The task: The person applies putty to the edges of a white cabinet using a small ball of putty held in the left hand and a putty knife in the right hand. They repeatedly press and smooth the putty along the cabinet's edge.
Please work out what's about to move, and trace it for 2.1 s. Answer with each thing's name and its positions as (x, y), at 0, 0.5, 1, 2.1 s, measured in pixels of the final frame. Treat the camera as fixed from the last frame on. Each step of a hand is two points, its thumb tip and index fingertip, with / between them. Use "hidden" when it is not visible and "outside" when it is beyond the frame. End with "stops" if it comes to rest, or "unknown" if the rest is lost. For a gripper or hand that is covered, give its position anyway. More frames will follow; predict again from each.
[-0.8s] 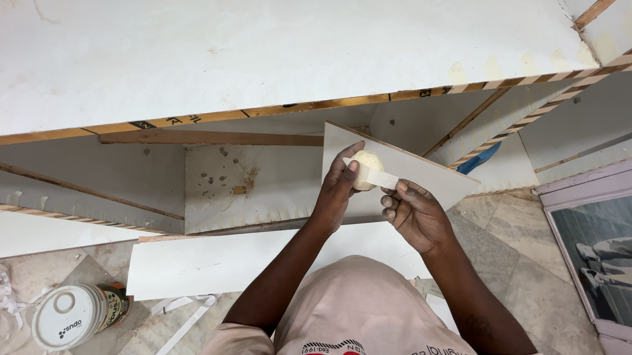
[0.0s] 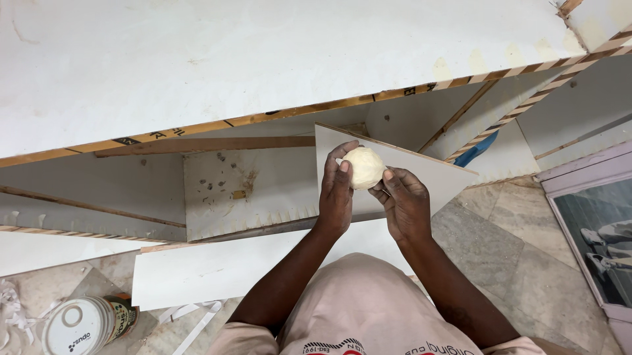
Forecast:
left hand: (341, 163)/(354, 145) (339, 161)/(352, 145) (353, 172)/(356, 149) (349, 166)/(361, 139)
right hand: (390, 173)/(384, 173) (388, 174)/(380, 167) (378, 192)/(377, 155) (403, 181)/(395, 158)

